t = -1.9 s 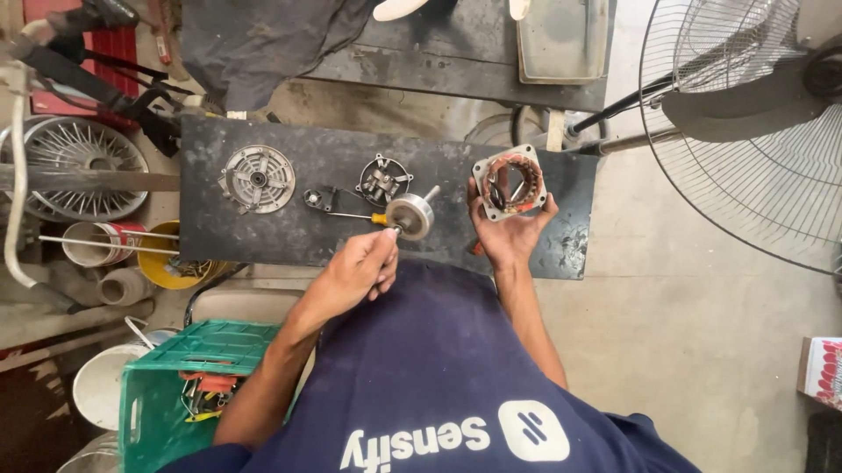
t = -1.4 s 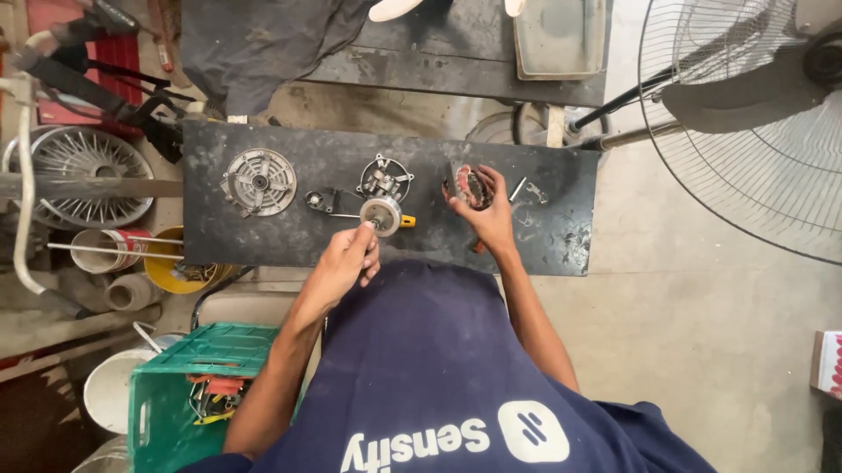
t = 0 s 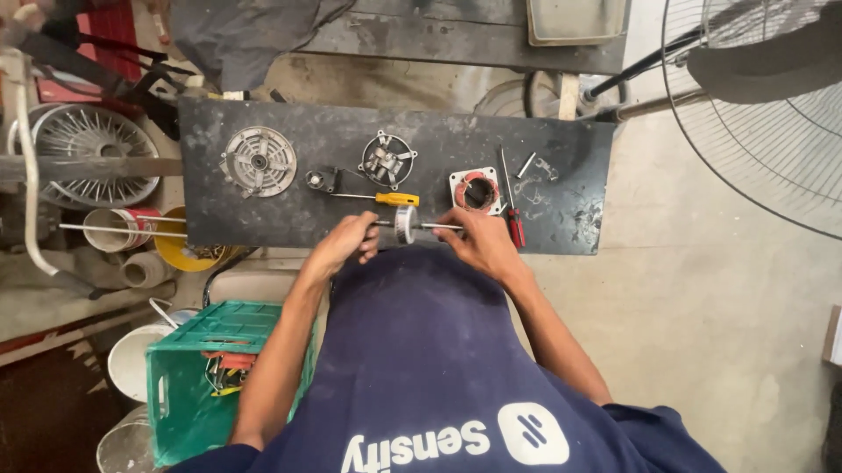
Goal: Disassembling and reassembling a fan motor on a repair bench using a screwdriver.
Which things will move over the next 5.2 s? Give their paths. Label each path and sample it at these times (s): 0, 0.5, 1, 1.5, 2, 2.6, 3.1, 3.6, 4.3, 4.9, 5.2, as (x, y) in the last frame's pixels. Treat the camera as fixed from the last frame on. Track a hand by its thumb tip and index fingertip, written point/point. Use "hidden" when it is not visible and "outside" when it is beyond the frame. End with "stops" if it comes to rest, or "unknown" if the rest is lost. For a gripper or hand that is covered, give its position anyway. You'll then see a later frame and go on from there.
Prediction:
silver motor rotor with shaft: (405, 225) (512, 203) (558, 203) (523, 181) (467, 184) (431, 215) (425, 213) (458, 224) (458, 207) (462, 212) (467, 200)
square motor stator with copper windings: (475, 192) (475, 192) (489, 191) (453, 175) (418, 200) (416, 206) (417, 202) (421, 196) (429, 202) stops
left hand: (380, 216)/(376, 235) (442, 203)/(432, 183) (478, 221)/(492, 162) (423, 133)/(483, 150) (385, 158)/(436, 161) (387, 166)/(438, 171) (382, 160)/(441, 166) (387, 159)/(455, 163) (408, 169)/(456, 167) (398, 161)/(448, 164) (407, 166)/(456, 170)
right hand: (437, 234)/(441, 227) (514, 207)/(519, 202) (581, 201)/(580, 197) (596, 182)/(586, 182) (519, 188)/(521, 186) (472, 205)/(472, 202) (438, 236)/(445, 224) (496, 224)/(493, 224) (483, 168)/(482, 163) (498, 184)/(500, 184) (506, 179)/(505, 177)

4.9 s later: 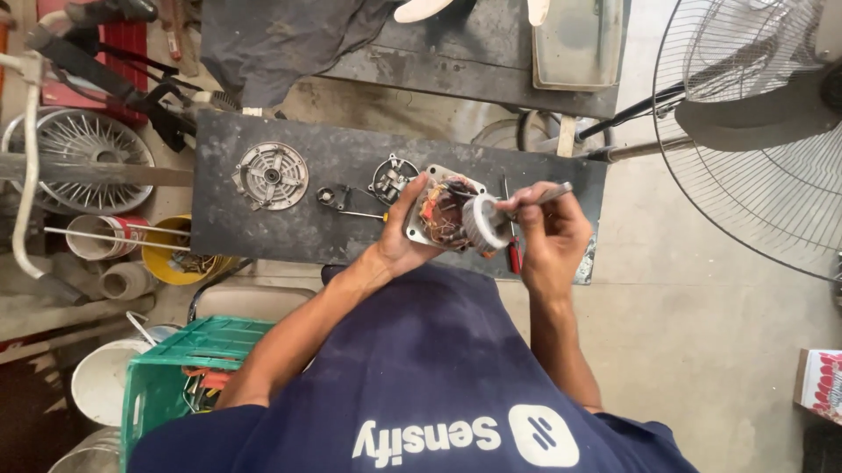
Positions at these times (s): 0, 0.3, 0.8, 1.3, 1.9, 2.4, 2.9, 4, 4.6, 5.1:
silver motor rotor with shaft: (487, 222) (491, 212) (465, 218) (462, 210) (453, 202) (441, 198) (446, 204) (482, 212) (487, 226) (495, 231)
square motor stator with copper windings: (446, 210) (448, 216) (451, 210) (450, 206) (446, 199) (437, 195) (443, 198) (482, 214) (490, 223) (496, 229)
left hand: (422, 175)/(467, 181) (431, 180)/(475, 187) (431, 179)/(472, 185) (433, 175)/(471, 170) (406, 163)/(456, 153) (393, 159)/(443, 148) (469, 217)/(449, 151) (461, 302)/(426, 142) (490, 287)/(452, 166) (478, 298)/(472, 174)
right hand: (523, 197)/(524, 198) (530, 194)/(527, 193) (489, 210)/(485, 210) (468, 221)/(472, 214) (456, 210)/(464, 201) (439, 198)/(451, 191) (462, 236)/(461, 231) (477, 246)/(466, 234) (470, 224)/(461, 208) (477, 238)/(468, 219)

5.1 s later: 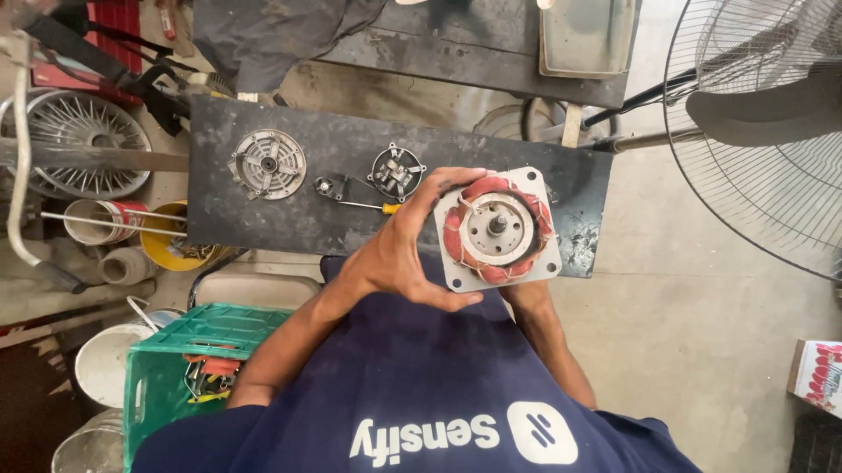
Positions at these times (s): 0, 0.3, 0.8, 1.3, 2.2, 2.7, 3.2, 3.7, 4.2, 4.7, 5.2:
square motor stator with copper windings: (497, 229) (496, 231) (502, 236) (494, 226) (490, 219) (498, 223) (509, 220) (505, 219) (497, 224) (510, 216) (497, 211)
left hand: (478, 303)/(474, 174) (486, 302)/(465, 173) (489, 310)/(471, 179) (480, 302)/(460, 167) (474, 290)/(465, 160) (488, 304)/(473, 167) (480, 254)/(483, 242) (472, 237)/(467, 230) (484, 279)/(470, 257) (486, 246)/(484, 248) (485, 251)/(487, 240)
right hand: (477, 234)/(469, 214) (474, 231)/(468, 210) (475, 236)/(471, 210) (477, 230)/(475, 201) (479, 251)/(479, 216) (484, 255)/(485, 224) (495, 258)/(497, 227) (490, 255)/(494, 228) (486, 255)/(488, 227) (496, 251)/(495, 228) (498, 238)/(497, 210)

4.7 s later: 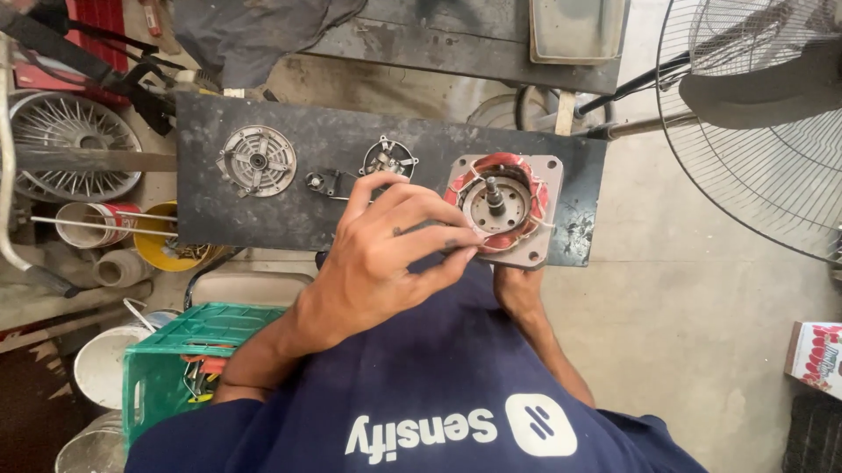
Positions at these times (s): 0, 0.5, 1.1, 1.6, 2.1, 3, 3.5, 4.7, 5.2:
silver motor rotor with shaft: (497, 205) (483, 204) (478, 208) (487, 212) (474, 228) (461, 265) (445, 251) (439, 263) (442, 241)
square motor stator with copper windings: (501, 208) (488, 203) (483, 205) (493, 207) (477, 228) (460, 260) (438, 257) (436, 261) (436, 238)
left hand: (474, 238)/(473, 240) (474, 243)/(476, 233) (477, 224)/(463, 231) (468, 226)/(465, 229) (448, 316)/(415, 134) (448, 330)/(451, 181) (439, 329)/(430, 180) (422, 337)/(438, 195) (438, 309)/(428, 171)
right hand: (490, 243)/(488, 220) (490, 230)/(489, 202) (485, 222)/(485, 195) (491, 224)/(491, 205) (482, 228)/(481, 209) (482, 240)/(481, 218) (454, 247)/(453, 215) (459, 245)/(455, 215) (461, 230)/(457, 203)

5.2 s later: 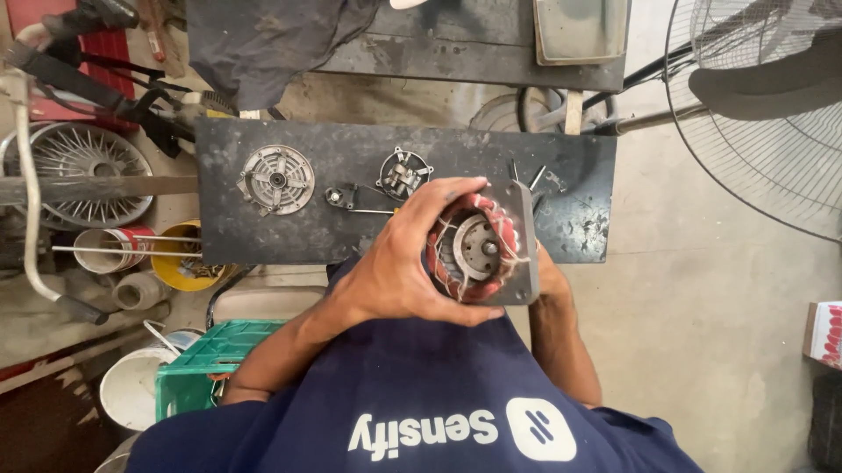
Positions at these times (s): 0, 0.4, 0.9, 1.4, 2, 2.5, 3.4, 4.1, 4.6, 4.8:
silver motor rotor with shaft: (480, 247) (488, 237) (500, 250) (497, 236) (498, 239) (498, 244) (491, 220) (470, 201) stops
square motor stator with copper windings: (480, 246) (490, 240) (510, 250) (504, 239) (509, 239) (510, 242) (510, 218) (464, 196) stops
left hand: (495, 316)/(479, 183) (507, 305)/(485, 179) (531, 309)/(513, 192) (528, 306)/(508, 183) (531, 299)/(515, 186) (531, 306)/(516, 188) (543, 272)/(486, 170) (413, 160)/(483, 169) stops
right hand: (500, 235)/(491, 209) (519, 237)/(510, 210) (519, 223)/(507, 197) (531, 225)/(516, 198) (537, 217)/(521, 193) (541, 214)/(524, 189) (540, 230)/(523, 203) (482, 213)/(487, 201) (476, 219)/(499, 204) (489, 212)/(489, 211)

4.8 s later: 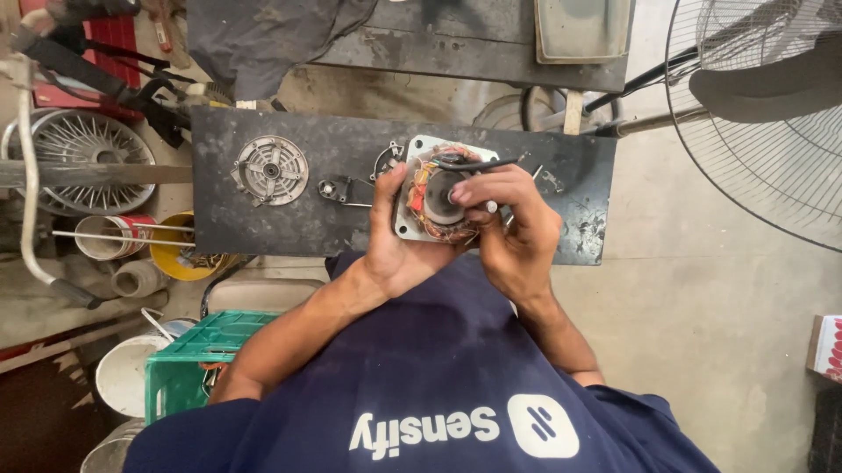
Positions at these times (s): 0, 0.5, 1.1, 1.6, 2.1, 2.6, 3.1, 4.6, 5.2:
silver motor rotor with shaft: (447, 196) (449, 196) (453, 198) (458, 204) (532, 192) (547, 188) (543, 184) (547, 184) (545, 211)
square motor stator with copper windings: (446, 191) (446, 192) (448, 195) (450, 196) (446, 191) (446, 189) (443, 187) (393, 157) (429, 188)
left hand: (394, 153)/(467, 163) (399, 157)/(472, 164) (401, 160)/(474, 169) (408, 160)/(479, 171) (393, 148)/(481, 171) (400, 155)/(481, 176) (395, 148)/(475, 170) (331, 137)/(444, 138) (454, 212)/(412, 168)
right hand: (461, 203)/(463, 203) (464, 214)/(463, 202) (456, 216)/(475, 198) (477, 222)/(484, 206) (645, 171)/(642, 155) (639, 152)/(625, 134) (632, 150)/(617, 134) (625, 157)/(609, 158) (605, 194)/(603, 198)

